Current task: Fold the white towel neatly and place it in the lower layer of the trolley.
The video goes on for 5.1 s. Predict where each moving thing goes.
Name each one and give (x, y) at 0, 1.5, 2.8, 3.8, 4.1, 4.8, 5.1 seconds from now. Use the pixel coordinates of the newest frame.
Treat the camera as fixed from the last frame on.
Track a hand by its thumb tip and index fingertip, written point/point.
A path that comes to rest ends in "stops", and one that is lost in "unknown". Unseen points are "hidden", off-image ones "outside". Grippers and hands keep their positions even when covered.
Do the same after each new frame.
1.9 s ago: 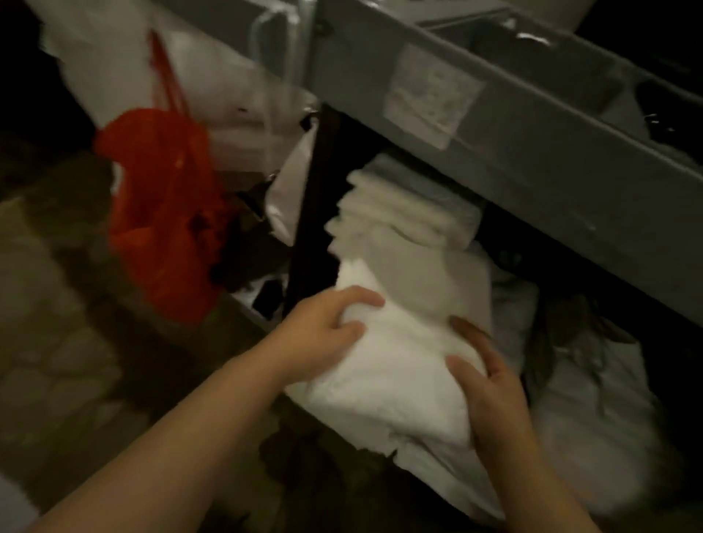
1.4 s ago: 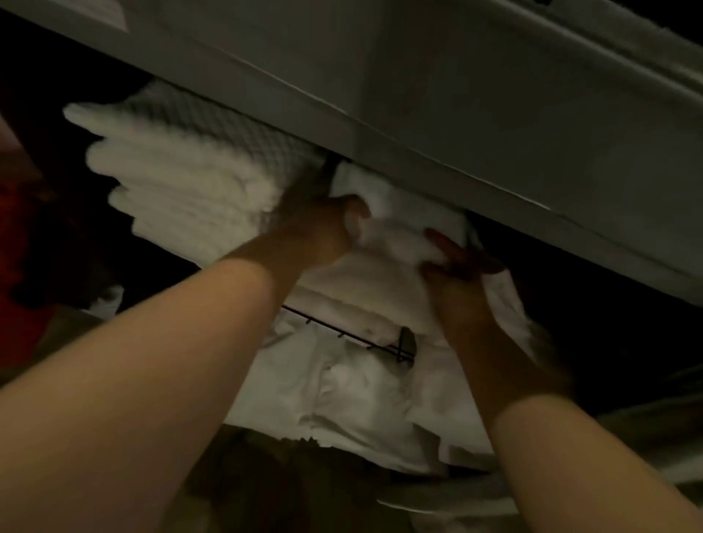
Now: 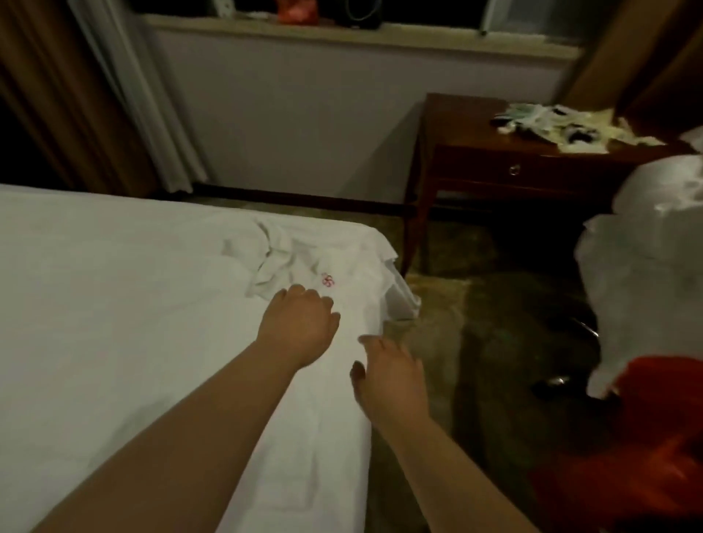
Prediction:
white towel with red logo: (291, 262) (205, 347) (190, 444) (167, 382) (159, 395) (117, 473) (67, 532)
left hand: (340, 303)/(330, 297) (175, 406)/(185, 379) (184, 416)/(193, 413) (187, 357)/(195, 326) (174, 403)/(191, 378) outside outside
right hand: (351, 353)/(355, 328) (239, 421)/(233, 409) (229, 384)/(247, 362) (219, 348)/(226, 324) (198, 403)/(216, 381) outside outside

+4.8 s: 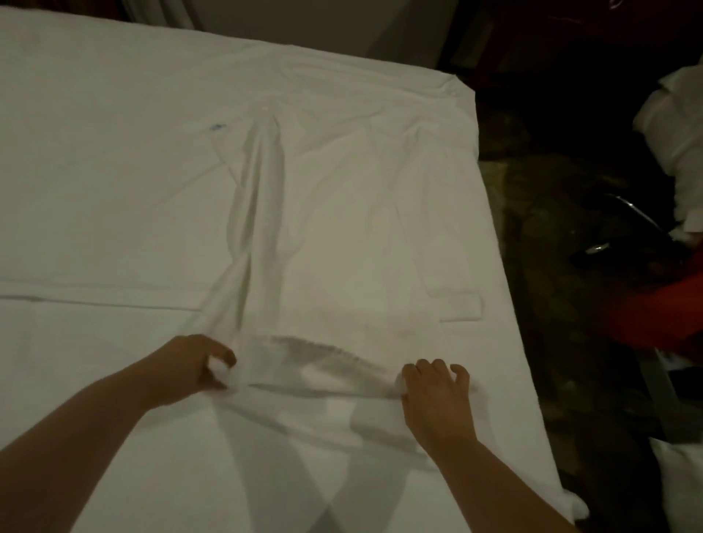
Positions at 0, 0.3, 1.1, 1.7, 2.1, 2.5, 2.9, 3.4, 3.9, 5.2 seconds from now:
white towel with red logo: (324, 269) (313, 303) (311, 307) (312, 306) (285, 237) (286, 224) (289, 227) (281, 217) (274, 205) (273, 203)
left hand: (224, 390)/(237, 372) (206, 471)/(208, 443) (214, 461)/(217, 468) (193, 420)/(191, 413) (173, 182)/(171, 192) (192, 145)/(190, 152) (219, 156)/(221, 159) (182, 128)/(175, 124) (190, 230)/(196, 229) (181, 265)/(179, 264)
right hand: (420, 415)/(410, 398) (443, 470)/(427, 473) (459, 476)/(460, 446) (469, 375)/(470, 394) (410, 170)/(409, 181) (371, 113)/(377, 116) (356, 134)/(357, 137) (352, 113)/(360, 110) (284, 225)/(301, 217) (384, 236)/(391, 252)

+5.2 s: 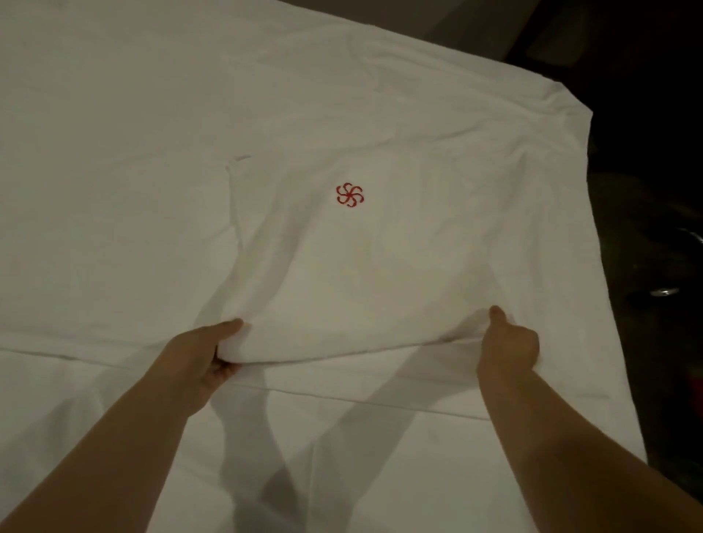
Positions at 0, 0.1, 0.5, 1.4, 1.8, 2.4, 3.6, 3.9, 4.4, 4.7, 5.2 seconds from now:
white towel with red logo: (362, 253) (363, 253) (414, 311) (390, 311) (381, 313) (293, 357) (346, 348) (349, 344) (345, 336) (350, 388) (334, 310)
left hand: (247, 325)/(245, 324) (242, 325)/(240, 324) (308, 449)/(304, 451) (283, 243)/(268, 243) (259, 243)/(248, 240) (167, 223)/(163, 227) (319, 291)/(318, 251) (329, 410)/(327, 363) (296, 488)/(336, 448) outside/(344, 502) (271, 268)/(280, 268)
right hand: (493, 309)/(496, 327) (493, 310)/(484, 313) (567, 375)/(580, 383) (277, 486)/(319, 426) (316, 460)/(315, 449) (201, 521)/(214, 481) (371, 398)/(374, 360) (416, 466)/(422, 407) (454, 436)/(434, 412) (464, 497)/(448, 485) (392, 264)/(391, 271)

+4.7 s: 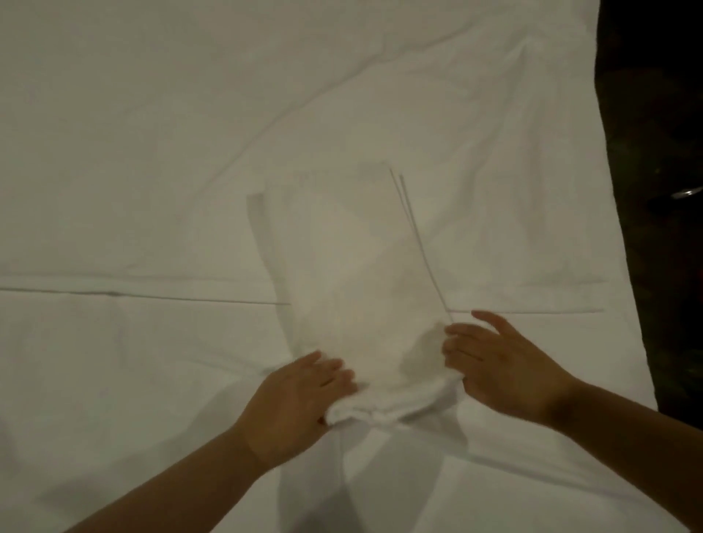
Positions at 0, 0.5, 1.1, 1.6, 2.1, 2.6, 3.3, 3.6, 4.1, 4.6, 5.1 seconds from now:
white towel with red logo: (357, 291) (334, 225) (334, 212) (344, 223) (324, 271) (324, 257) (321, 266) (339, 290) outside outside outside
left hand: (360, 397)/(361, 378) (271, 192)/(280, 191) (322, 201)/(320, 165) (328, 197)/(307, 161) (285, 263)/(273, 276) (274, 220)/(259, 206) (295, 283)/(297, 232) (306, 301)/(320, 273) (680, 393)/outside outside outside
right hand: (463, 365)/(450, 361) (384, 174)/(384, 183) (356, 185)/(359, 156) (381, 260)/(410, 247) (378, 241)/(392, 241) (353, 251)/(388, 217) (349, 283)/(360, 239) (372, 306)/(373, 268) outside outside outside

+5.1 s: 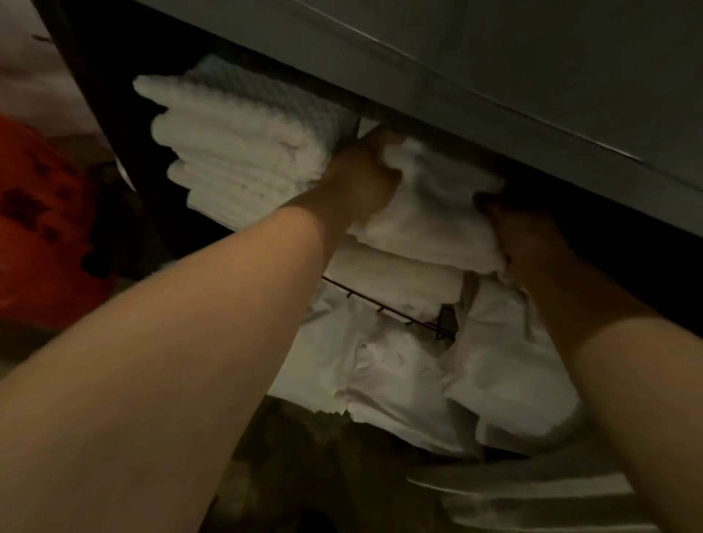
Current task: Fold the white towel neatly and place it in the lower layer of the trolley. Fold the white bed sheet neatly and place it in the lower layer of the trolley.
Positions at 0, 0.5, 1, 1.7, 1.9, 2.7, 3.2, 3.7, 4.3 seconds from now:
white towel with red logo: (434, 209) (428, 185) (427, 194) (418, 207) (417, 202) hidden hidden hidden hidden
left hand: (393, 167)/(396, 133) (384, 174)/(364, 160) (372, 180)/(357, 168) (404, 236)/(402, 205) (401, 242)/(398, 208) unknown

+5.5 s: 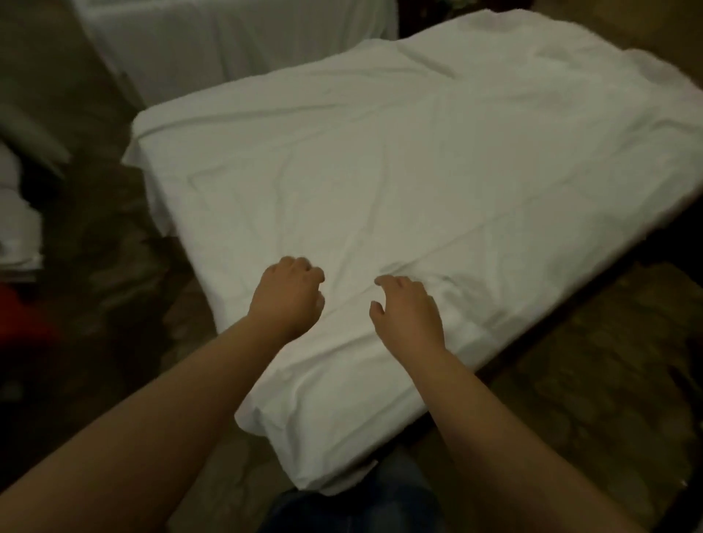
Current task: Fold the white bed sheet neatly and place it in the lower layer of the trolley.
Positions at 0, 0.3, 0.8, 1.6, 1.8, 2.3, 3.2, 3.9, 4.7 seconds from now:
white bed sheet: (406, 176) (406, 176) (308, 222) (322, 224) (323, 238) (316, 240) (309, 200) (325, 206) (376, 210)
left hand: (319, 284)/(322, 271) (268, 324)/(264, 308) (269, 306)/(251, 315) (273, 340)/(274, 340) (271, 335)/(269, 340) (235, 273)/(228, 263) (221, 203)/(206, 188) (229, 207)/(231, 188) (410, 276)/(410, 265)
right hand: (376, 292)/(378, 268) (328, 339)/(327, 311) (300, 304)/(294, 302) (300, 331)/(295, 334) (304, 353)/(293, 356) (229, 315)/(246, 332) (241, 220)/(246, 200) (260, 259)/(273, 268) (415, 269)/(423, 255)

